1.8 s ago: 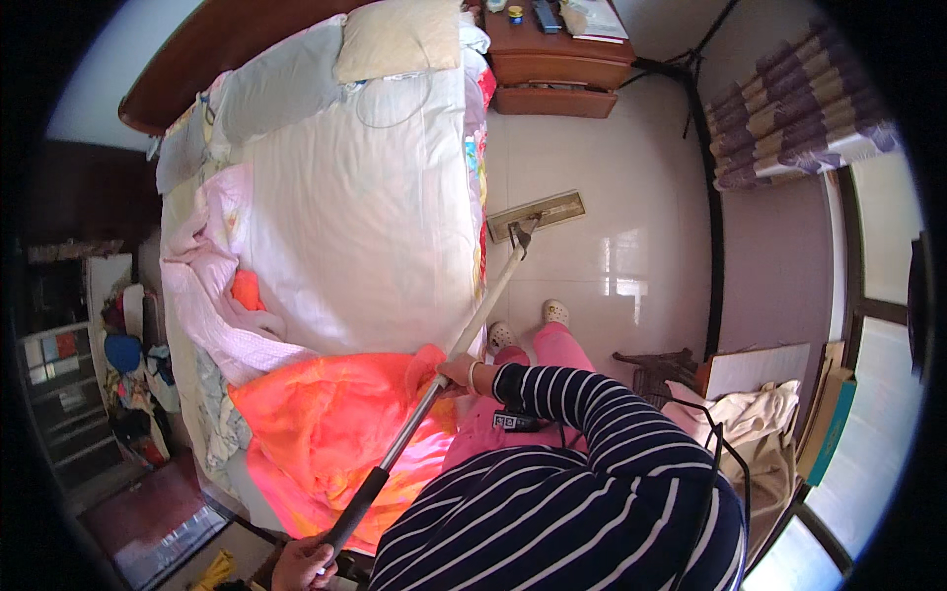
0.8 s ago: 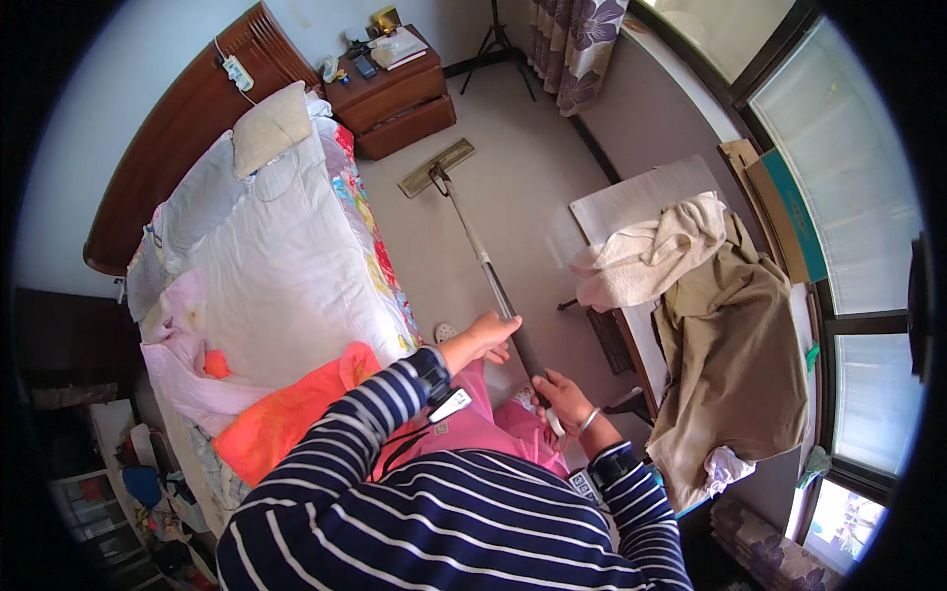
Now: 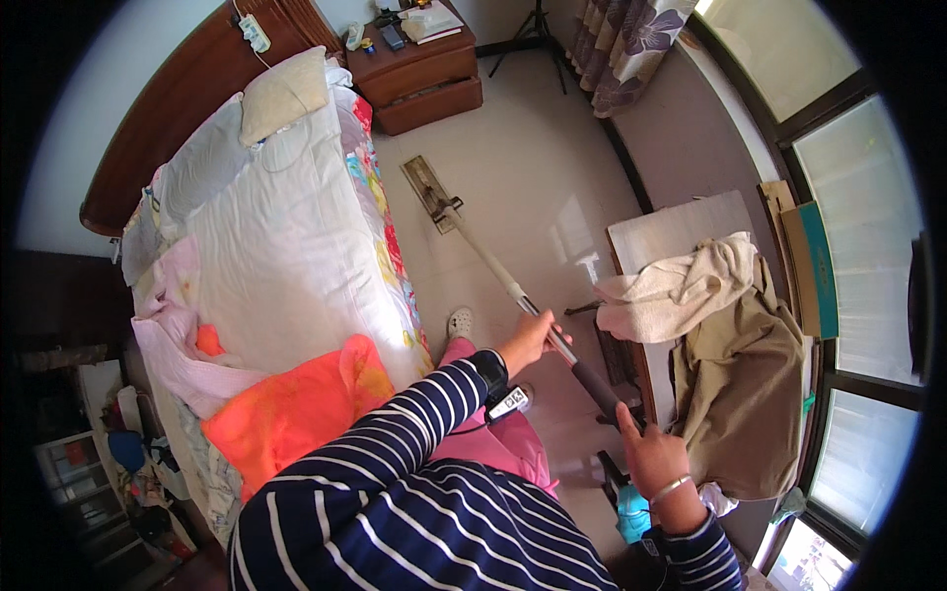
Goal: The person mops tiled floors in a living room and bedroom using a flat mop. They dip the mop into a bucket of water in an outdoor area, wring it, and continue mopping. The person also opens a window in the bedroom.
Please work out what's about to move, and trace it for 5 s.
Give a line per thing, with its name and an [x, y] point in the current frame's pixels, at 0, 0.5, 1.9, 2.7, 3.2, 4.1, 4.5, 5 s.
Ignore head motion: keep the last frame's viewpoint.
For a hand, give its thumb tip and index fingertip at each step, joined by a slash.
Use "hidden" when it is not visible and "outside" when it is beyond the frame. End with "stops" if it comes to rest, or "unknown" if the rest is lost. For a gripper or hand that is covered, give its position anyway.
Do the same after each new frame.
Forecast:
flat mop with long metal handle: [507, 281] [413, 202] [424, 233] [491, 323] [430, 244] [545, 387] [485, 275] [536, 373]
left hand: [551, 316]/[549, 320] [441, 231]/[437, 235] [456, 273]/[451, 274] [521, 368]/[516, 368] [450, 278]/[449, 278] [576, 418]/[572, 423] [493, 288]/[492, 290] [550, 412]/[546, 408]
right hand: [632, 449]/[624, 405] [461, 331]/[471, 289] [494, 376]/[499, 332] [569, 510]/[569, 485] [474, 389]/[482, 362] [623, 547]/[625, 531] [525, 414]/[530, 392] [576, 541]/[574, 523]

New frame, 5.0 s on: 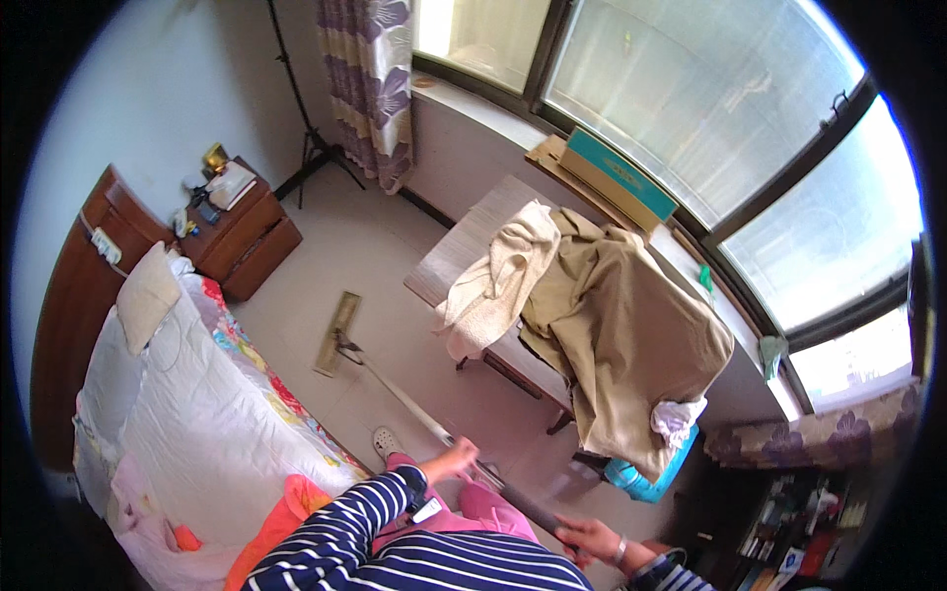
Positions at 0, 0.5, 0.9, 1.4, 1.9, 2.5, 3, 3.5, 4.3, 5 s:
flat mop with long metal handle: [432, 426] [420, 399] [357, 341] [476, 431] [349, 361] [419, 460] [490, 493] [374, 474] [567, 514] [422, 454]
left hand: [476, 450]/[473, 450] [462, 419]/[461, 423] [401, 364]/[391, 355] [549, 478]/[544, 479] [399, 381]/[401, 387] [457, 461]/[451, 464] [556, 498]/[541, 504] [420, 478]/[415, 477] [638, 514]/[624, 516] [458, 446]/[448, 442]
right hand: [559, 533]/[551, 521] [543, 510]/[535, 497] [443, 436]/[436, 428] [619, 555]/[609, 547] [455, 450]/[450, 457] [567, 526]/[554, 513] [668, 559]/[658, 544] [510, 551]/[498, 536] [728, 559]/[723, 541] [553, 535]/[544, 526]

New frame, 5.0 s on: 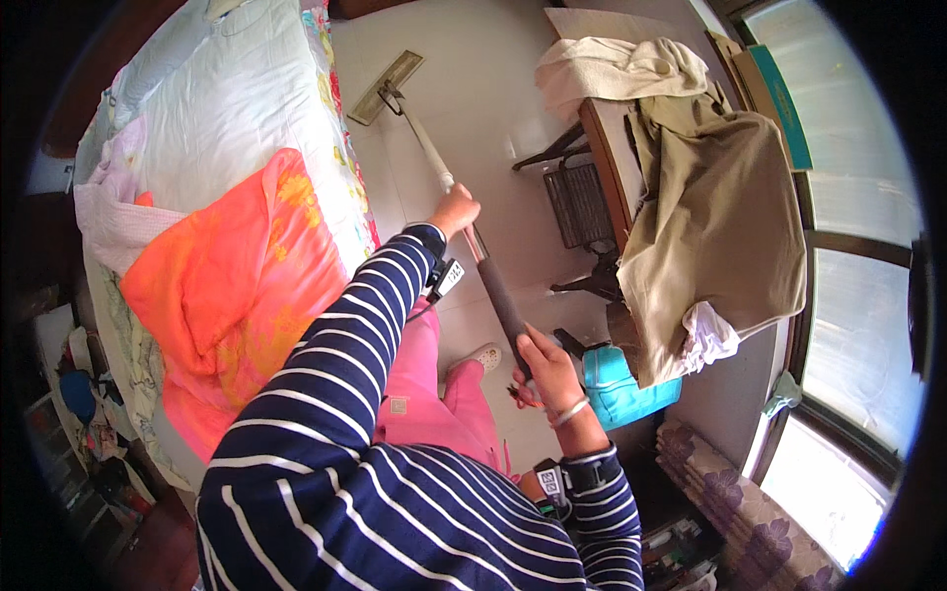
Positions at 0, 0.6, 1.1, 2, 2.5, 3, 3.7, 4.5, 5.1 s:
flat mop with long metal handle: [442, 173] [559, 271] [378, 198] [428, 97] [429, 87] [449, 75] [375, 112] [422, 176] [399, 377]
left hand: [476, 210]/[469, 201] [598, 314]/[582, 289] [209, 390]/[244, 331] [265, 259]/[286, 216] [178, 176]/[217, 141] [276, 96]/[316, 67] [102, 263]/[139, 207] [309, 423]/[302, 367] outside
right hand: [524, 345]/[517, 333] [626, 481]/[608, 478] [327, 254]/[330, 265] [418, 154]/[428, 155] [400, 140]/[397, 148] [475, 99]/[475, 107] [341, 162]/[341, 175] [403, 209]/[421, 212] [375, 411]/[388, 425]

